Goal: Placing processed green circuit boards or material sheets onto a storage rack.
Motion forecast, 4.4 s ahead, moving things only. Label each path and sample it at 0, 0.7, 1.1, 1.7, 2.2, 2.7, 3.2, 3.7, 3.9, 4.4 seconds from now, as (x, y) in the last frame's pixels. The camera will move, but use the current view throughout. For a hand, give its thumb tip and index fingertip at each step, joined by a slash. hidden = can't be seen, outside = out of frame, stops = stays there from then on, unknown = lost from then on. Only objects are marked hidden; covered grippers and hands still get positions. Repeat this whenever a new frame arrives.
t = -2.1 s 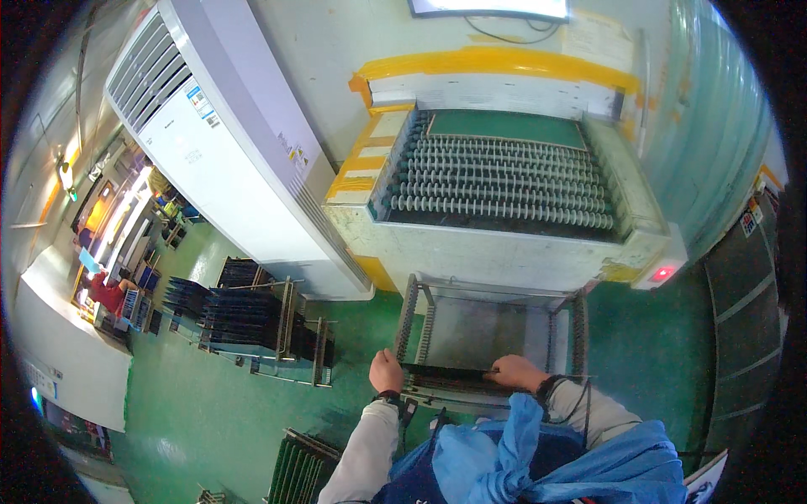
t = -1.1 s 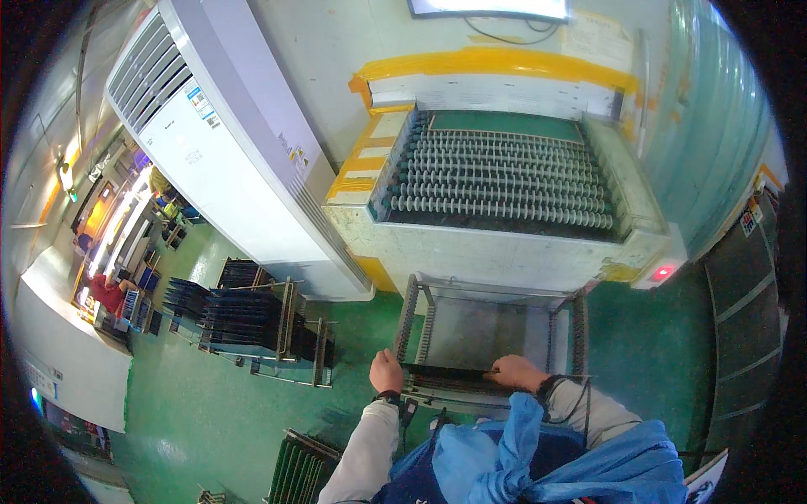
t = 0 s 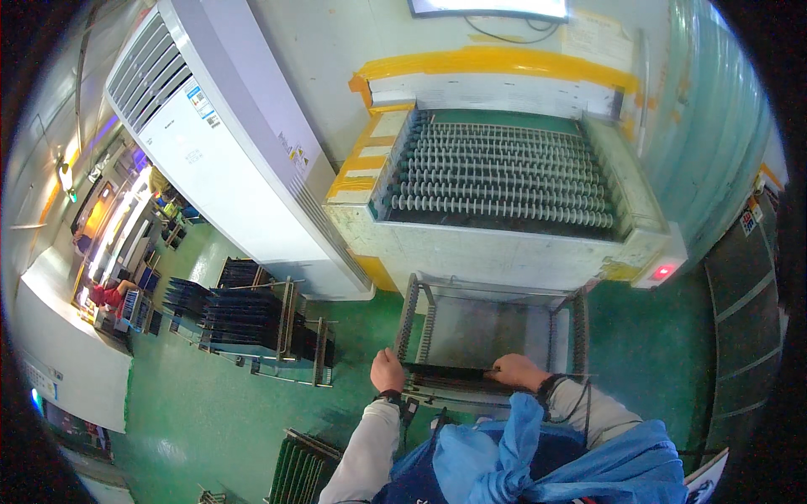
left hand: (388, 349)/(388, 357) (388, 348)/(389, 357) (388, 349)/(389, 357) (388, 349)/(389, 358) (388, 349)/(388, 356) (388, 348)/(389, 357) (388, 348)/(389, 356) (389, 348)/(389, 358) (388, 348)/(387, 356) (374, 358)/(385, 364)

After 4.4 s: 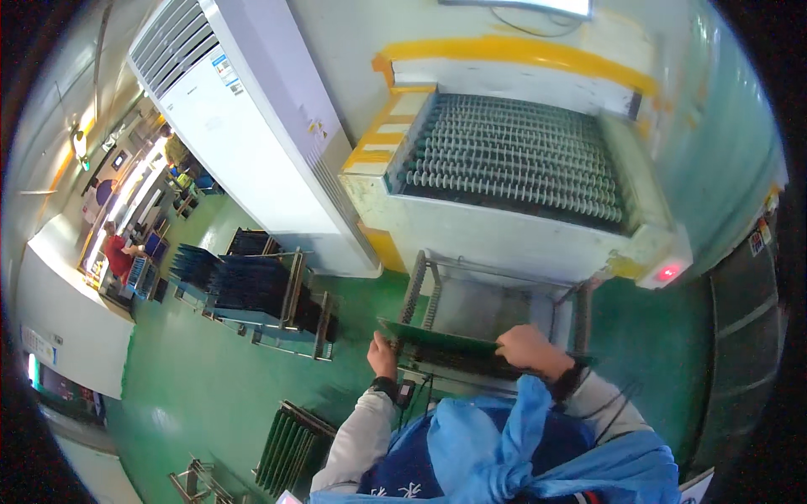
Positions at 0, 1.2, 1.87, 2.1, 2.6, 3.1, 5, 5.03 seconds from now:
green circuit board: (469, 345) (516, 137) (509, 118) stops
green circuit board: hidden hidden hidden hidden hidden (463, 366) (521, 185) (517, 183)
left hand: (375, 331)/(385, 339) (382, 336)/(385, 350) (380, 343)/(383, 355) (382, 340)/(385, 353) (386, 332)/(390, 345) (395, 340)/(395, 344) (389, 345)/(389, 345) (388, 345)/(388, 345)
right hand: (498, 352)/(504, 349) (532, 157)/(529, 161) (515, 153)/(517, 146) (511, 150)/(513, 143) (485, 356)/(484, 348) (494, 367)/(497, 367) (568, 214)/(567, 211) (562, 211)/(562, 209)

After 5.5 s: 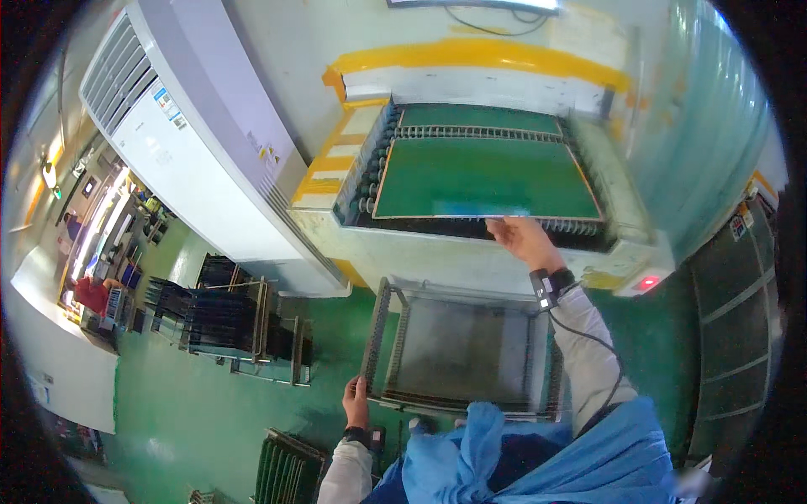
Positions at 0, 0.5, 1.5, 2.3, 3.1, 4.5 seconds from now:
green circuit board: (485, 176) (484, 146) stops
green circuit board: hidden hidden (433, 395) (434, 397) (489, 249) (489, 224)
right hand: (508, 216)/(500, 217) (472, 249)/(465, 257) (471, 398)/(474, 393) (478, 392)/(480, 390) (548, 297)/(550, 299) (496, 277)/(486, 286)

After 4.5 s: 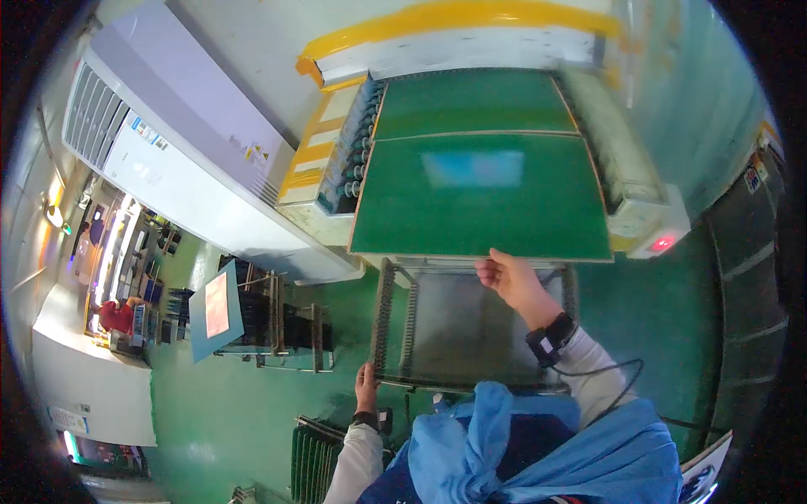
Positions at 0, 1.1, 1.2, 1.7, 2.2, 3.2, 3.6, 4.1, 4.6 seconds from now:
green circuit board: (479, 193) (464, 153) (462, 152) (453, 150) (449, 162) (350, 230) stops
right hand: (493, 248)/(484, 258) (492, 239)/(484, 250) (489, 238)/(482, 249) (491, 230)/(483, 240) (490, 219)/(484, 230) (457, 386)/(468, 378) (456, 380)/(474, 378) (459, 377)/(473, 373) (459, 377)/(472, 372)

